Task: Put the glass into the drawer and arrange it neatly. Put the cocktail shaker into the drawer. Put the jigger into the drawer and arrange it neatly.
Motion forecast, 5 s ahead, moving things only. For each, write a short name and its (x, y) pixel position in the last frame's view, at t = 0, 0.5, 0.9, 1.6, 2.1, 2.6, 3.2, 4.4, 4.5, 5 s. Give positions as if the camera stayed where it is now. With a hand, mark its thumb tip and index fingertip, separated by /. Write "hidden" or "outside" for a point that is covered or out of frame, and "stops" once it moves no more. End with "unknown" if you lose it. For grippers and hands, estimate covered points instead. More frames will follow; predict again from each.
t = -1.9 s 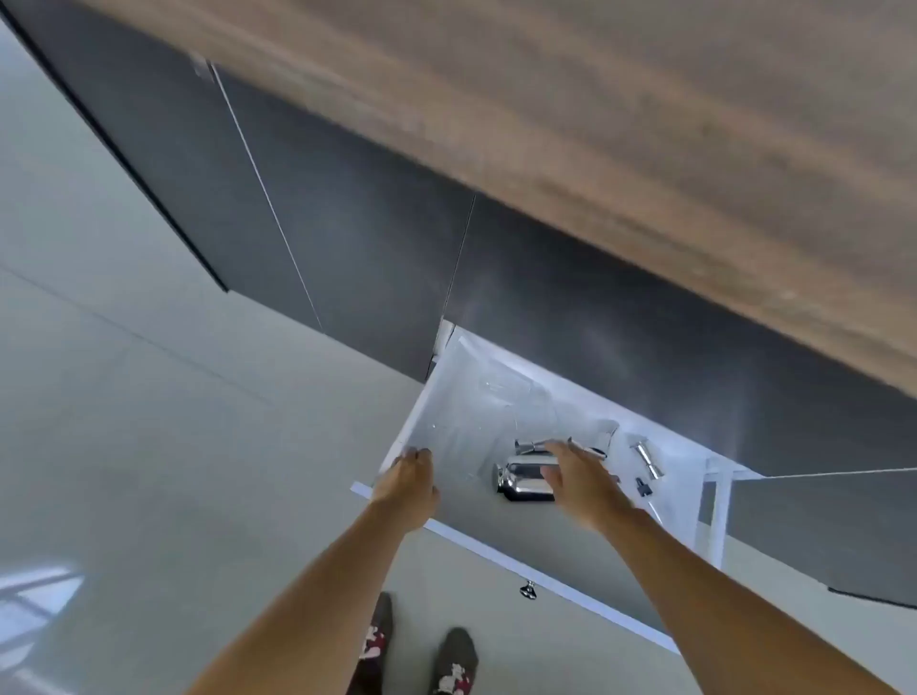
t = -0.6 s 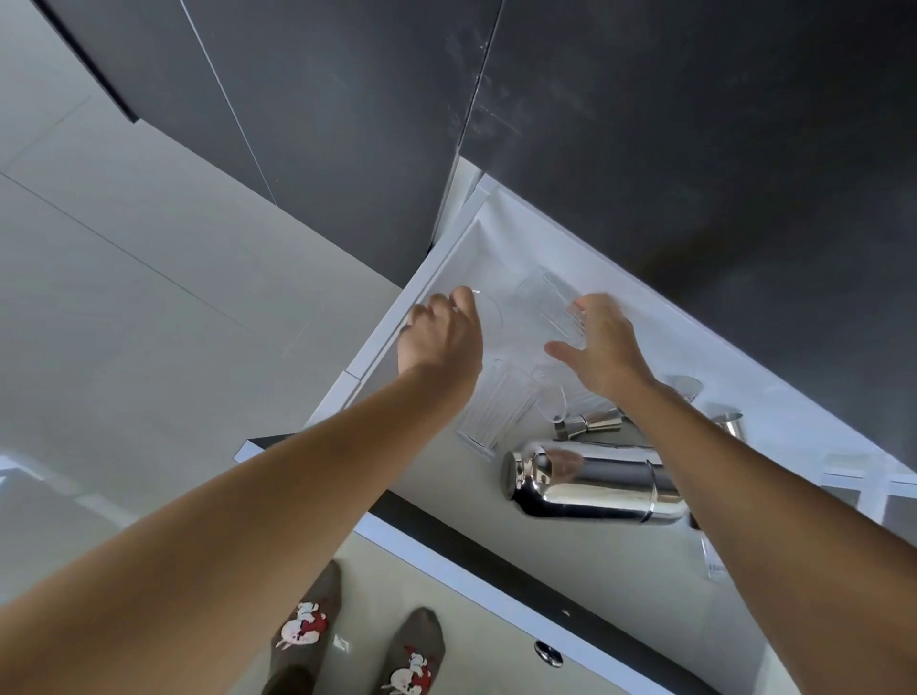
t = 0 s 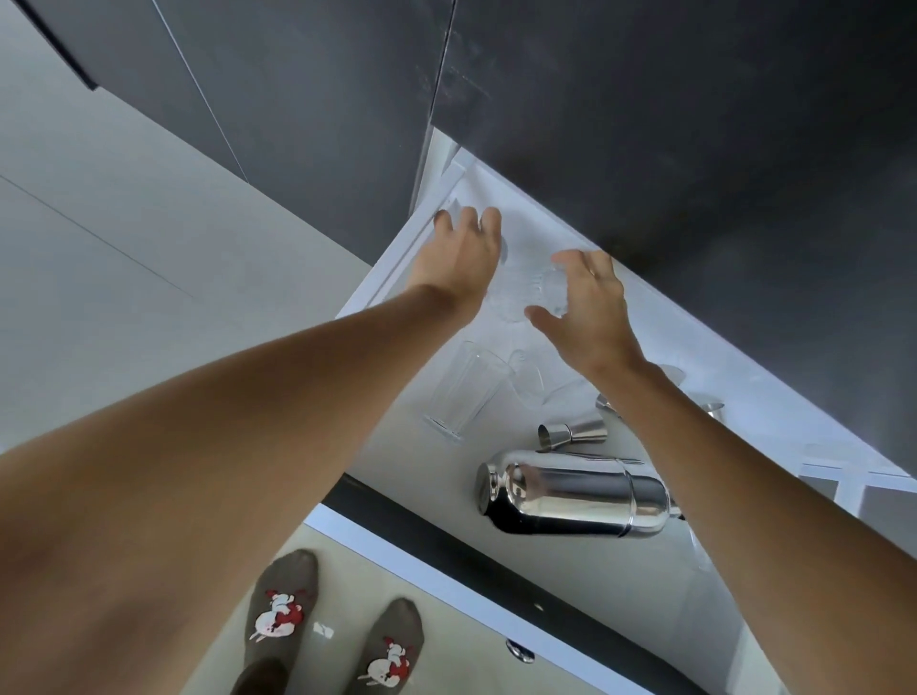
clear ribbed glass with label: (464, 390) (464, 390) (486, 386) (462, 336) (462, 296) (470, 299) stops
clear ribbed glass: (545, 377) (545, 377) (556, 344) (563, 364) (526, 343) (516, 336) stops
steel cocktail shaker: (577, 494) (577, 494) (577, 494) (577, 494) (577, 494) (577, 494) (567, 505) (588, 471) stops
steel jigger: (572, 433) (572, 433) (572, 433) (572, 433) (572, 433) (572, 433) (572, 433) (597, 340) (602, 340) (603, 352)
steel jigger: hidden hidden hidden (639, 413) (639, 413) (639, 413) (639, 413) (622, 424) (623, 429) (674, 395)
left hand: (466, 283)/(475, 220) (480, 273)/(495, 201) (512, 402)/(456, 355) (453, 368)/(432, 325) (461, 331)/(450, 279) (456, 331)/(482, 240) (499, 491)/(516, 438) (541, 369)/(576, 312) (550, 362)/(588, 312) (575, 353)/(593, 346)
right hand: (527, 299)/(553, 254) (518, 279)/(553, 252) (583, 313)/(588, 343) (554, 342)/(580, 343) (499, 357)/(541, 333) (533, 351)/(563, 340) (572, 467)/(576, 447) (626, 428)/(627, 417) (616, 433)/(626, 426) (659, 390)/(666, 394)

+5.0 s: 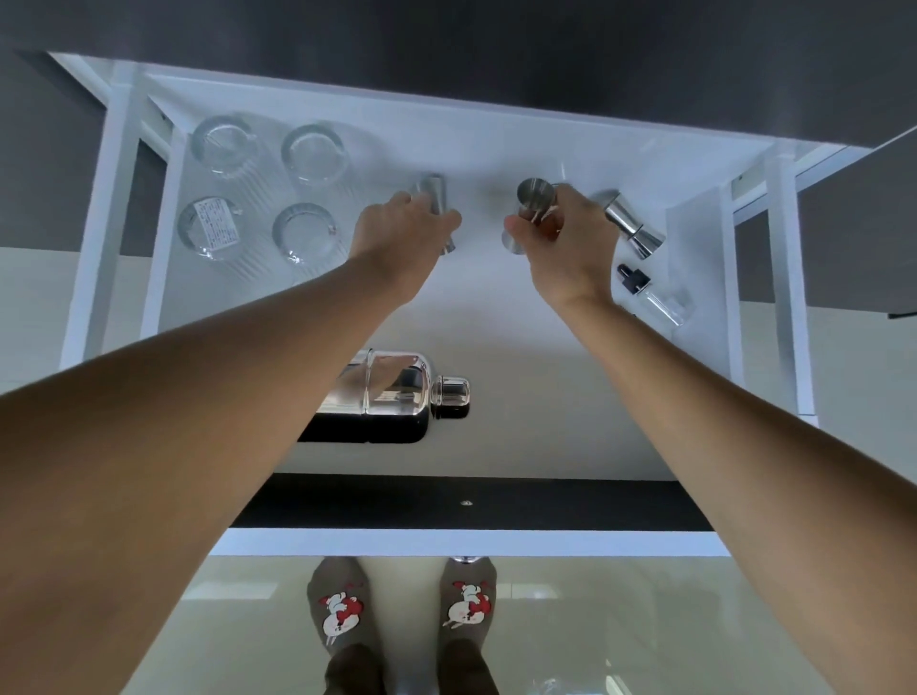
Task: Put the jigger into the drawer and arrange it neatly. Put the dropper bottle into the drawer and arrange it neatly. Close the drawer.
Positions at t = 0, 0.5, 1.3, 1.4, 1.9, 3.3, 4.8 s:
steel jigger: (530, 211) (516, 209) stops
steel jigger: (547, 212) (547, 212) (557, 212) (558, 225) (507, 245) (446, 251) (446, 251)
steel jigger: (629, 225) (629, 225) (620, 234) (623, 233) (575, 262) (509, 261) (509, 261)
clear dropper bottle with black cap: (651, 294) (651, 294) hidden hidden hidden (654, 325) (682, 227)
clear dropper bottle with black cap: (642, 337) (642, 337) (642, 337) (642, 337) hidden (624, 348) (617, 222)
white drawer with dark front: (451, 318) (451, 318) (451, 318) (451, 318) (451, 318) (451, 318) (459, 337)
left hand: (421, 229)/(443, 212) (442, 215)/(431, 195) (557, 278)/(557, 244) (558, 264)/(551, 241) (498, 268)/(492, 254) (649, 354)/(609, 344) (306, 556)/(175, 485)
right hand: (515, 216)/(530, 216) (505, 218)/(517, 222) (634, 249)/(634, 237) (635, 247)/(638, 231) (569, 270)/(577, 246) (631, 321)/(646, 324) (583, 528)/(747, 529)

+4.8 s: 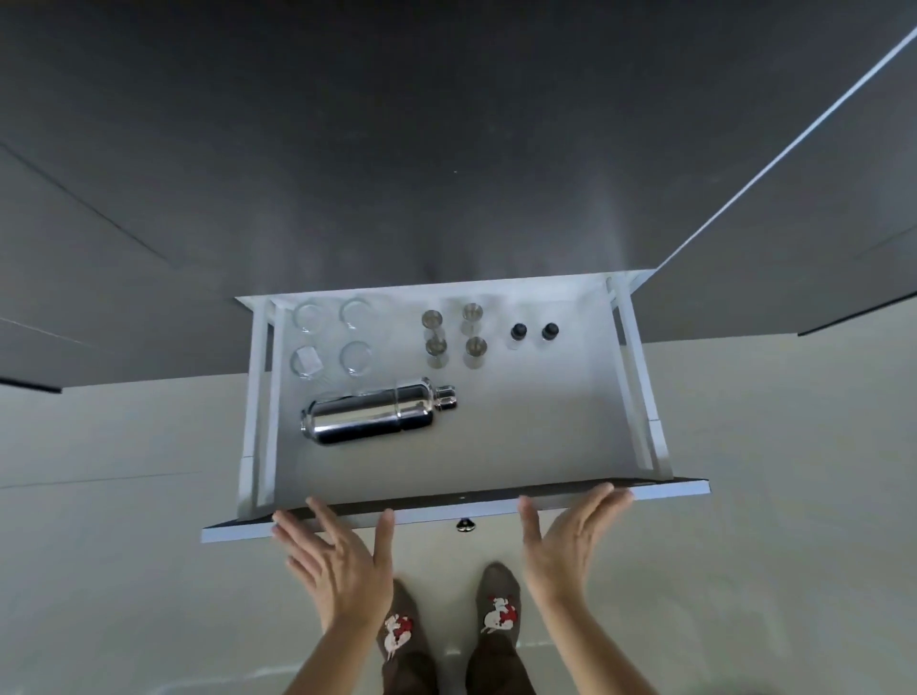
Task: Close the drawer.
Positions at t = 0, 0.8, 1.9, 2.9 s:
white drawer with dark front: (451, 401) (450, 338) (446, 297) (446, 288)
left hand: (386, 509)/(312, 498) (385, 414)/(287, 432) (376, 300)/(292, 313) (359, 302)/(282, 299)
right hand: (522, 494)/(610, 484) (509, 400)/(594, 398) (498, 290)/(571, 296) (497, 286)/(568, 279)

